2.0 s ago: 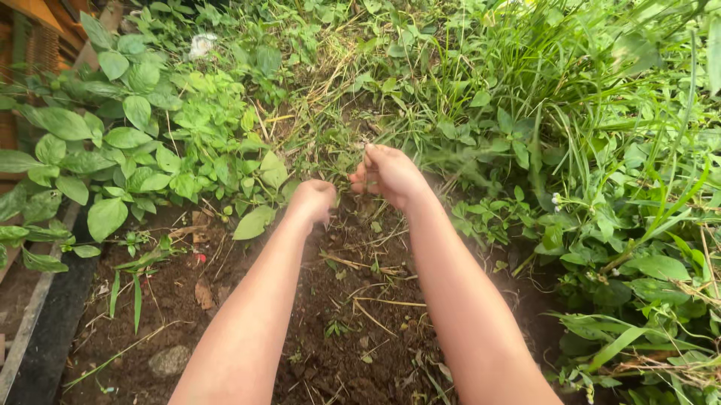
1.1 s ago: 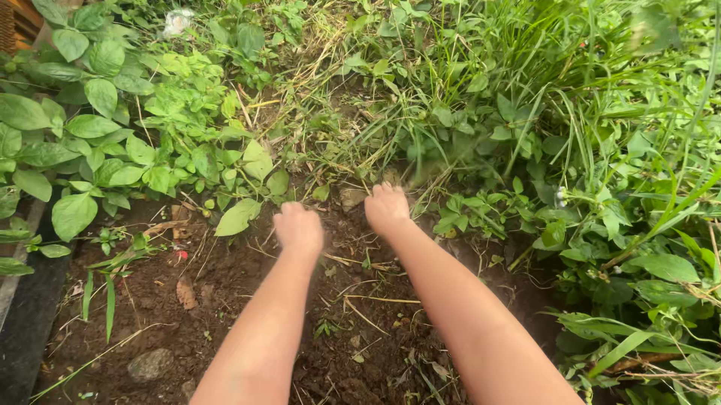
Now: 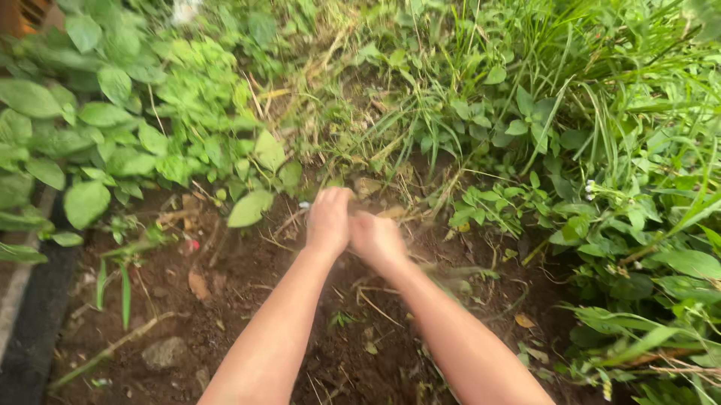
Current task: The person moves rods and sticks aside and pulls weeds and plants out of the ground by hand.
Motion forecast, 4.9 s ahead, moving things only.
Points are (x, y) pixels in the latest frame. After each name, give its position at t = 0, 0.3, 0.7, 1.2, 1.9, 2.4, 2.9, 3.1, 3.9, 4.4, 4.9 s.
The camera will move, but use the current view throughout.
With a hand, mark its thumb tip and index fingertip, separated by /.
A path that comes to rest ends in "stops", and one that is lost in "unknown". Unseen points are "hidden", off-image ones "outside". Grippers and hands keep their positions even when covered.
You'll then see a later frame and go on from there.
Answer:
bunch of green grass and weeds: (422, 261) (429, 217) (431, 175) (423, 143) (425, 153) (431, 181) (412, 150) (414, 173) (421, 176) (445, 183) (430, 171)
left hand: (336, 211)/(340, 195) (315, 193)/(322, 169) (311, 199)/(310, 196) (349, 164)/(352, 165) (330, 172)/(329, 171) (332, 180)/(333, 181) (332, 166)/(321, 150) (336, 161)/(324, 143) (330, 173)/(316, 154) (325, 162)/(310, 137) (309, 131)/(299, 114)
right hand: (359, 215)/(364, 225) (354, 168)/(359, 178) (348, 149)/(351, 142) (358, 159)/(361, 154) (374, 161)/(378, 159) (373, 160)/(375, 160) (356, 159)/(361, 151) (365, 155)/(369, 153) (366, 159)/(367, 161) (375, 163)/(378, 163) (366, 119)/(371, 122)

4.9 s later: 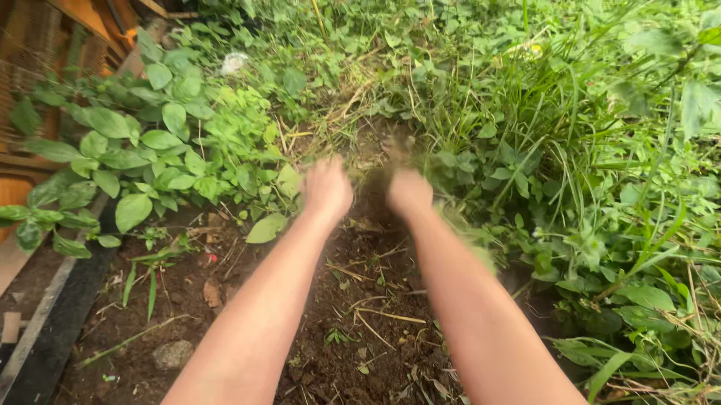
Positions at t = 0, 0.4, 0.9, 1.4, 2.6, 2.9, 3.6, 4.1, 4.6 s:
bunch of green grass and weeds: (451, 223) (454, 241) (415, 179) (443, 191) hidden hidden hidden hidden hidden
left hand: (341, 177)/(333, 160) (324, 208)/(321, 203) (331, 128)/(316, 124) (362, 107)/(350, 96) (352, 199)/(348, 195) (336, 191)/(331, 195) (364, 200)/(350, 212) (376, 194)/(357, 210) (354, 206)/(345, 212)
right hand: (395, 170)/(398, 173) (392, 196)/(398, 199) (384, 118)/(407, 121) (416, 105)/(419, 108) (410, 213)/(413, 207) (371, 265)/(384, 246) (410, 270)/(412, 265) (413, 261)/(414, 260) (403, 220)/(404, 222)

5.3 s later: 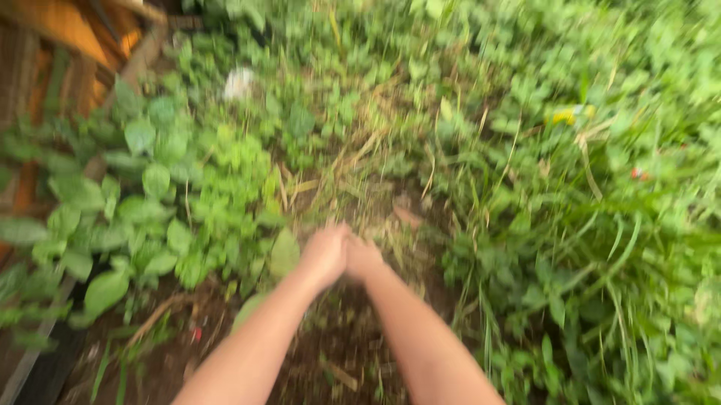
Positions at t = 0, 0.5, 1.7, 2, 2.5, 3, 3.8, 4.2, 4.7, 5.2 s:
small tuft of thin grass: hidden hidden (346, 264) (346, 264) (346, 264) (346, 264) (344, 252) (344, 259) (329, 252) (323, 256)
left hand: (342, 240)/(348, 237) (343, 260)/(343, 238) (336, 292)/(329, 279) (335, 292)/(324, 281) (331, 298)/(322, 286) (333, 304)/(328, 297) (337, 262)/(339, 265) (332, 262)/(333, 264) (314, 246)/(314, 251) (313, 257)/(313, 261)
right hand: (341, 260)/(338, 241) (348, 263)/(350, 255) (347, 270)/(351, 268) (358, 271)/(365, 260) (361, 284)/(364, 265) (357, 294)/(358, 293) (369, 262)/(371, 262) (356, 266)/(361, 264) (350, 231)/(359, 243) (358, 242)/(364, 241)

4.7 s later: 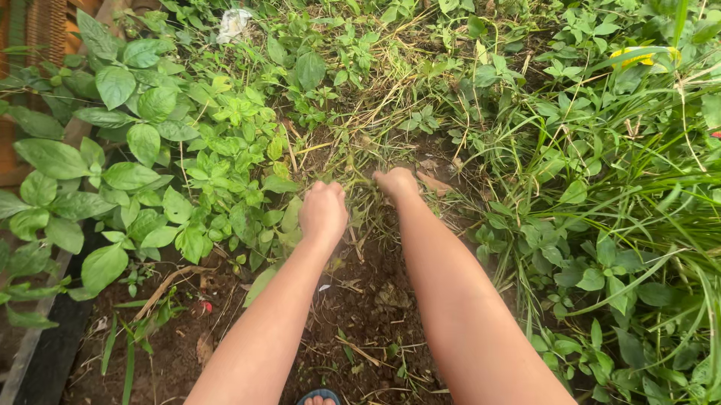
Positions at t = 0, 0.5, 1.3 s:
small tuft of thin grass: (358, 200) (352, 205) (352, 222)
left hand: (340, 192)/(340, 197) (339, 204)/(339, 208) (339, 213)/(338, 214)
right hand: (378, 174)/(386, 186) (386, 187)/(393, 186) (377, 189)/(385, 193)

